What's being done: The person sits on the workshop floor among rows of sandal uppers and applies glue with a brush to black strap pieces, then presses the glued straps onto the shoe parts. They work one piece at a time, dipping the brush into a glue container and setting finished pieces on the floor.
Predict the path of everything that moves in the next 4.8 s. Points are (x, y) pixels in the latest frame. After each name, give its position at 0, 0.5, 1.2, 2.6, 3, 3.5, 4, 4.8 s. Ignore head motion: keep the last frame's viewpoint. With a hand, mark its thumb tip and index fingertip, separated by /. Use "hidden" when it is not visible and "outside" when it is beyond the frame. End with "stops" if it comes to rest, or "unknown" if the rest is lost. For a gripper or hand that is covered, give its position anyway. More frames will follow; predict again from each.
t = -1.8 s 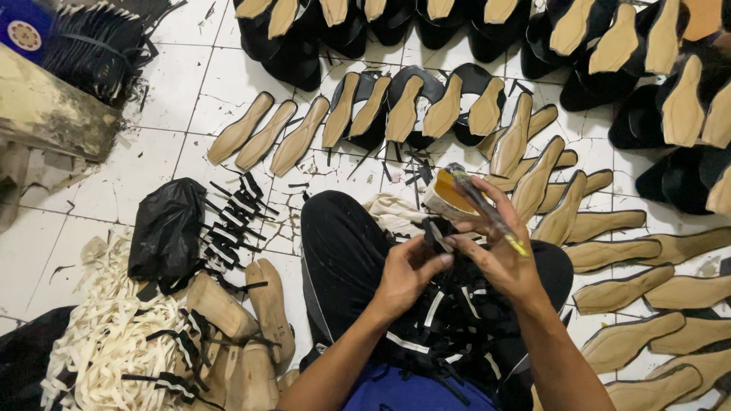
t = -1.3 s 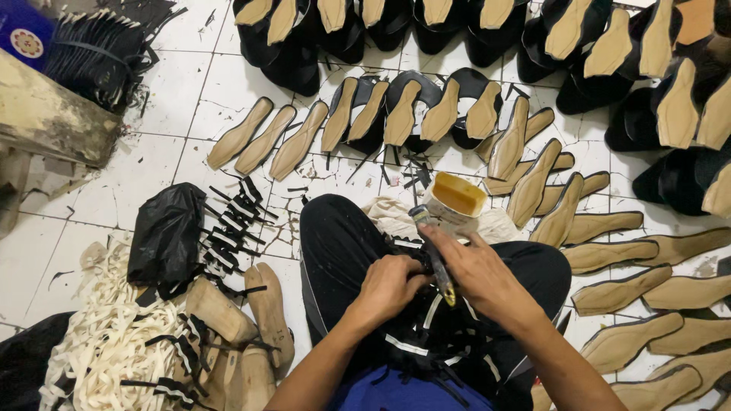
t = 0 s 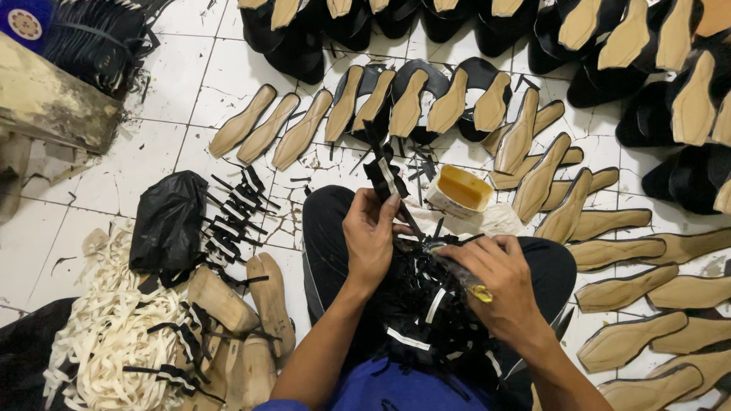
glue brush with yellow-tipped handle: (459, 271) (451, 275) (515, 261) (555, 251) (514, 221) (524, 195) (463, 188) (505, 223)
black strap piece with white stripe: (387, 177) (383, 176) (262, 179) (272, 176) stops
black strap piece with white stripe: hidden hidden hidden (419, 221) (456, 238) (438, 220) (405, 209) (418, 185)
left hand: (396, 195)/(396, 199) (394, 195)/(395, 197) (274, 182)/(276, 186) (415, 236)/(409, 226) (456, 250)/(449, 229) (434, 243)/(438, 246) (407, 236)/(412, 233) (417, 201)/(416, 190)
right hand: (464, 275)/(442, 249) (444, 270)/(435, 239) (490, 257)/(491, 242) (516, 244)/(520, 232) (470, 236)/(501, 193) (490, 193)/(504, 169) (461, 195)/(459, 185) (479, 231)/(475, 217)

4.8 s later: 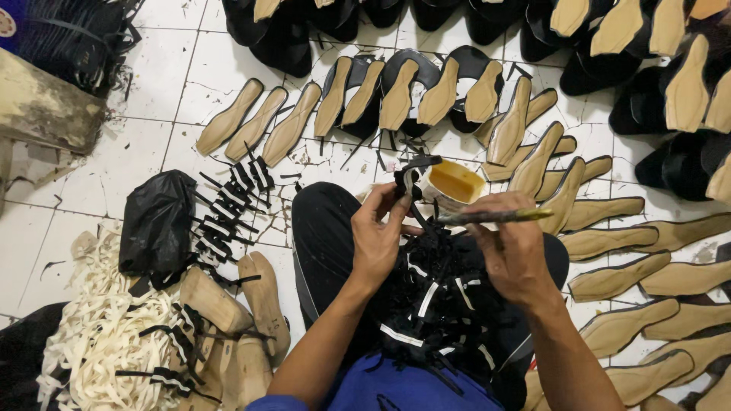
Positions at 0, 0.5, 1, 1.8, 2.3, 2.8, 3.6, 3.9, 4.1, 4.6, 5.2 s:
glue brush with yellow-tipped handle: (497, 217) (453, 224) (505, 226) (439, 238) (462, 224) (474, 221) (456, 261) (467, 271) (459, 260) (503, 244) (532, 241)
black strap piece with white stripe: (409, 180) (411, 185) (390, 178) (427, 247) (391, 192) (389, 200) (380, 196) (383, 198) (345, 176) (272, 165) (273, 166)
left hand: (408, 197)/(407, 185) (412, 199)/(413, 187) (400, 197)/(405, 194) (435, 261)/(424, 261) (409, 213)/(438, 199) (417, 220)/(428, 218) (391, 194)/(402, 197) (392, 194)/(403, 196) (350, 171)/(360, 169) (285, 159)/(294, 155) (394, 217)/(395, 204)
right hand: (471, 225)/(467, 212) (445, 231)/(440, 215) (477, 232)/(472, 211) (452, 248)/(428, 199) (432, 237)/(466, 187) (433, 233)/(484, 187) (438, 248)/(434, 230) (437, 250)/(438, 233) (440, 253)/(437, 236) (478, 237)/(479, 222) (495, 232)/(500, 222)

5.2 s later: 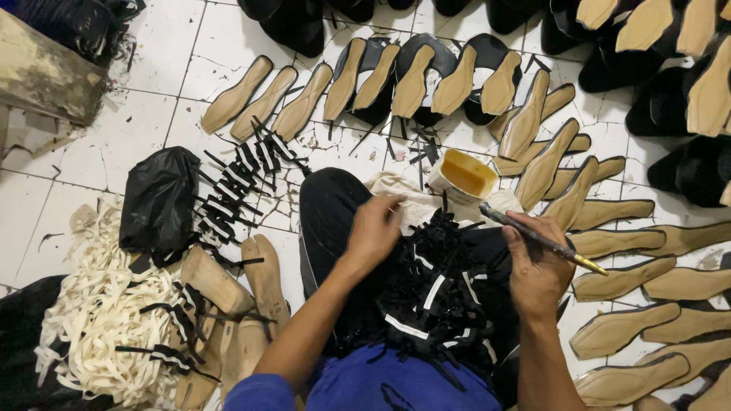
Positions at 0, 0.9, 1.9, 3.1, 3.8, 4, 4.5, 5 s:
glue brush with yellow-tipped handle: (543, 240) (523, 216) (533, 207) (468, 171) (468, 216) (456, 225) (532, 217) (484, 210)
black strap piece with white stripe: hidden (446, 208) (467, 212) (396, 184) (407, 168) (405, 166) (414, 168) (433, 254)
left hand: (402, 208)/(404, 195) (442, 228)/(446, 231) (454, 249)/(456, 247) (405, 218)/(406, 221) (429, 199)/(424, 205) (425, 195)/(423, 201) (427, 202)/(426, 206) (438, 264)/(437, 241)
right hand: (506, 229)/(511, 218) (490, 223)/(512, 189) (472, 226)/(531, 174) (465, 178)/(465, 169) (457, 225)/(452, 211) (452, 232)/(446, 214) (493, 214)/(495, 194) (450, 252)/(460, 176)

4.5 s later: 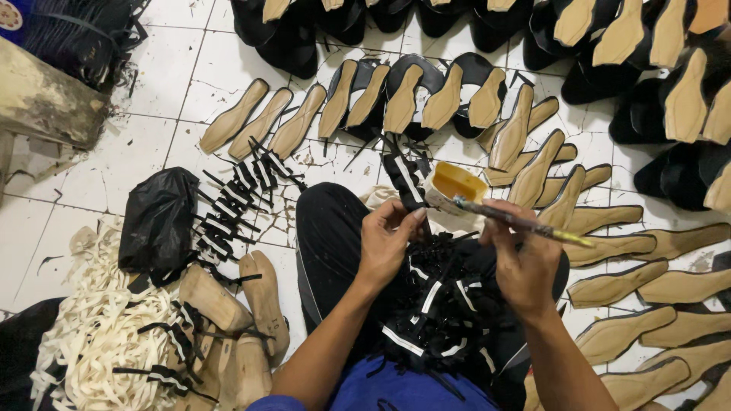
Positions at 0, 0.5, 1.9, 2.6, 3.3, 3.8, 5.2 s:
glue brush with yellow-tipped handle: (522, 223) (474, 218) (474, 219) (499, 253) (470, 260) (467, 243) (546, 212)
black strap piece with white stripe: (407, 179) (427, 263) (427, 196) (397, 171) (396, 171) (370, 158) (259, 212)
left hand: (420, 212)/(420, 217) (434, 273)/(432, 250) (430, 229)/(432, 230) (407, 198)/(411, 204) (408, 199)/(412, 205) (383, 184)/(387, 190) (272, 224)/(276, 227)
right hand: (484, 222)/(485, 202) (444, 260)/(450, 186) (436, 240)/(479, 183) (467, 238)/(471, 221) (451, 246)/(446, 223) (447, 240)/(447, 224) (538, 207)/(548, 192)

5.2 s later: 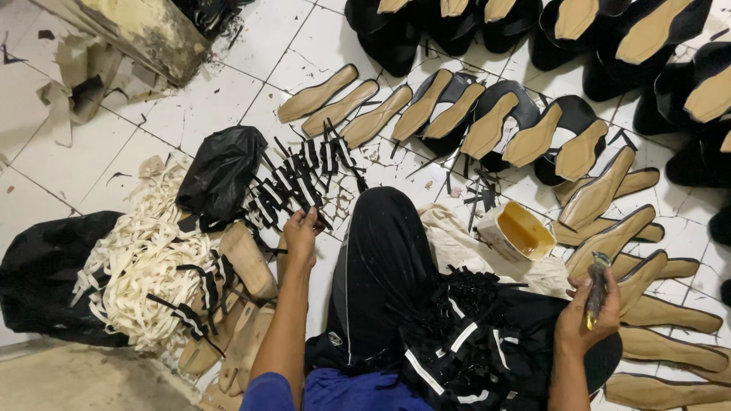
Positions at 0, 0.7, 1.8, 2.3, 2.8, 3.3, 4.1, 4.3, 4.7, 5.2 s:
glue brush with yellow-tipped handle: (596, 290) (602, 296) (576, 290) (572, 288) (582, 285) (566, 271) (547, 255) (550, 259) (552, 236) (513, 232)
black strap piece with white stripe: (306, 192) (348, 207) hidden hidden hidden hidden hidden hidden hidden hidden
black ruffled strap piece: hidden hidden hidden (473, 275) (452, 238) (516, 258) (494, 251) (499, 261) (449, 246) (438, 241)
left hand: (314, 208)/(317, 211) (351, 226)/(352, 227) (398, 209)/(402, 198) (473, 283)/(466, 270) (455, 239)/(465, 237) (471, 306)/(483, 299) (473, 288)/(482, 287) (475, 295)/(475, 294) (448, 268)/(452, 270) (439, 263)/(442, 264)
right hand: (589, 282)/(605, 270) (594, 285)/(614, 274) (570, 282)/(590, 271) (566, 279)/(585, 267) (568, 277)/(595, 259) (506, 269)/(588, 244) (501, 263)/(563, 228) (495, 271)/(565, 230) (532, 233)/(539, 224) (506, 239)/(506, 229)

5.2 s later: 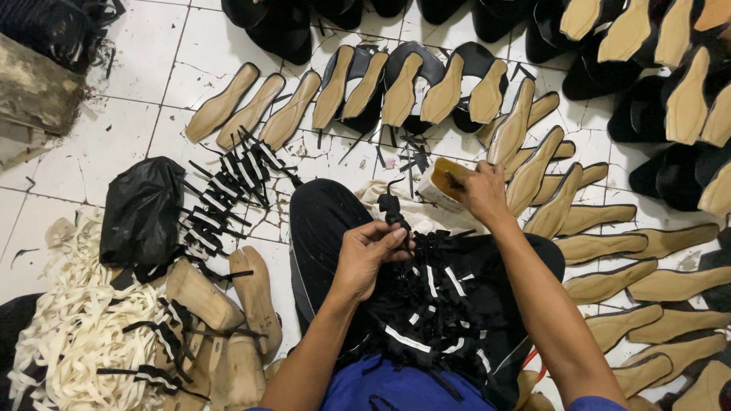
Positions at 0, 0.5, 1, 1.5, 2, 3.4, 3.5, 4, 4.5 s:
glue brush with yellow-tipped handle: (459, 183) (497, 212) (447, 235) (474, 238) (484, 191) (489, 212) (490, 211) (504, 255) (470, 254)
black ruffled strap piece: (392, 211) (390, 199) (396, 201) (391, 191) (424, 221) (422, 186) (416, 172) (414, 162) (411, 160)
left hand: (398, 232)/(403, 232) (409, 211)/(409, 210) (411, 210)/(413, 208) (400, 207)/(403, 205) (443, 251)/(440, 247) (422, 207)/(422, 212) (419, 202)/(420, 208) (418, 189)/(417, 196) (416, 188)/(414, 195)
right hand: (455, 191)/(452, 181) (475, 225)/(474, 210) (448, 241)/(441, 229) (462, 250)/(452, 235) (448, 229)/(469, 167) (444, 237)/(484, 181) (445, 239)/(483, 181) (474, 238)/(475, 223) (464, 249)/(457, 221)

